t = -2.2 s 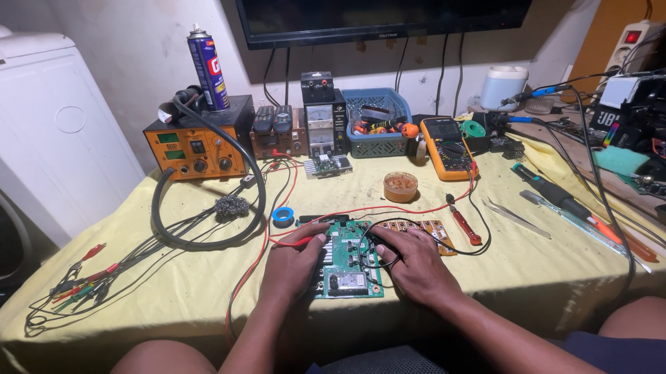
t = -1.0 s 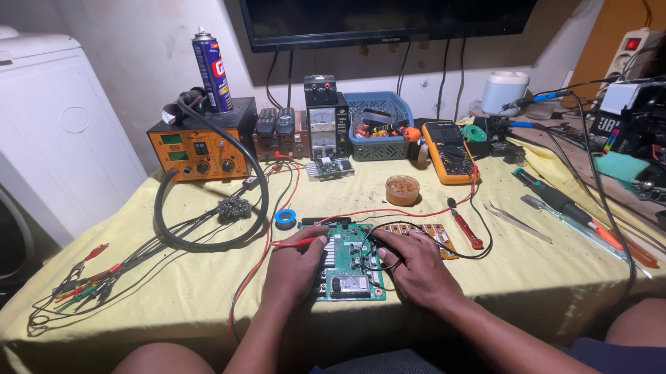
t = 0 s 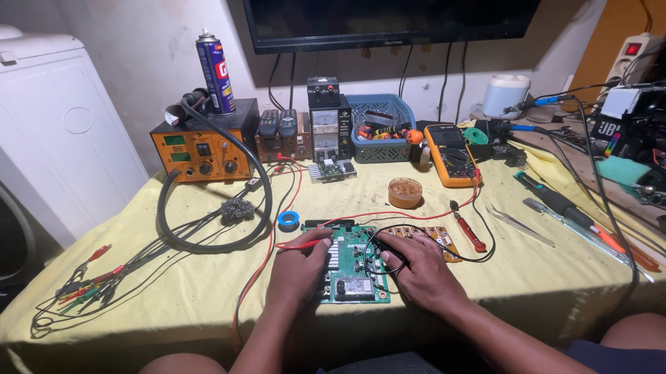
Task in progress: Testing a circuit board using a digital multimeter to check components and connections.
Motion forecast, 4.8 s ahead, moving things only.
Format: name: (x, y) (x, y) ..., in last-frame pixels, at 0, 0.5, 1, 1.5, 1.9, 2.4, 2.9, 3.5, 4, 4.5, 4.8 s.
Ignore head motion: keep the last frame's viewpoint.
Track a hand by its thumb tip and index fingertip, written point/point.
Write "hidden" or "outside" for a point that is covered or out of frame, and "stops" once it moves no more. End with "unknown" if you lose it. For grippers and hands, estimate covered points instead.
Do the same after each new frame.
right hand: (385, 255)/(379, 235) (385, 255)/(379, 235) (384, 254)/(378, 234) (384, 254)/(378, 234) (384, 254)/(377, 235) (383, 250)/(377, 234) (381, 251)/(375, 244) stops

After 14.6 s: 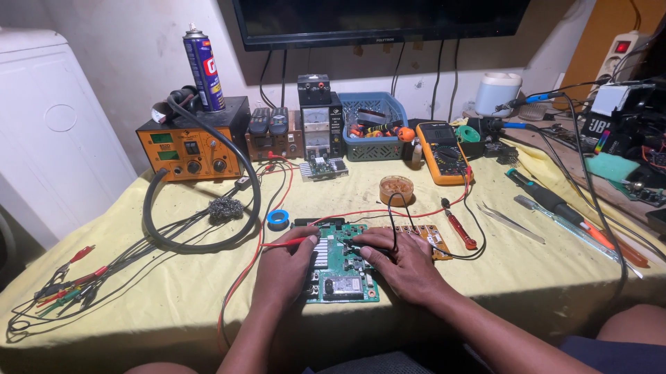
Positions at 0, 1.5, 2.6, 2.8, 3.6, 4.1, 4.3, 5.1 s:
red multimeter probe: (290, 242) (272, 234) (278, 234) (278, 234) (279, 234) (279, 234) (281, 233) (280, 229)
black multimeter probe: (366, 246) (366, 246) (367, 245) (367, 245) (368, 245) (377, 240) (383, 238) (383, 236)
left hand: (313, 241)/(319, 230) (292, 231)/(299, 225) (300, 230)/(305, 228) (299, 230)/(305, 228) (299, 231)/(305, 229) (300, 232)/(306, 230) (300, 232)/(307, 227) (293, 223)/(302, 222)
right hand: (360, 247)/(352, 235) (361, 247)/(355, 235) (362, 246)/(356, 234) (362, 245)/(356, 234) (363, 245)/(356, 233) (370, 238)/(360, 228) (376, 238)/(367, 227) (378, 234)/(368, 224)

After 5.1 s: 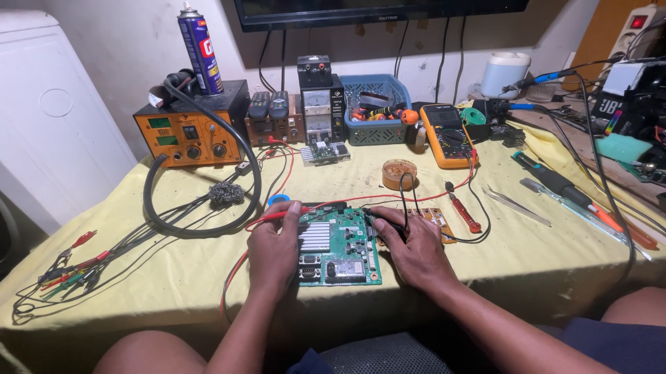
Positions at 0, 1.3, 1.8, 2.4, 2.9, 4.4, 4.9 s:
red multimeter probe: (281, 214) (287, 220) (308, 233) (297, 247) (300, 250) stops
black multimeter probe: (386, 221) (391, 219) (389, 221) (390, 220) (396, 227) (379, 235) (380, 235)
left hand: (294, 209)/(303, 207) (304, 213)/(306, 202) (324, 224)/(327, 231) (311, 236)/(315, 247) stops
right hand: (380, 219)/(370, 209) (385, 221)/(377, 204) (381, 223)/(370, 213) (396, 213)/(380, 216) (409, 208)/(390, 221) (378, 217)/(369, 237) (380, 217)/(370, 236)

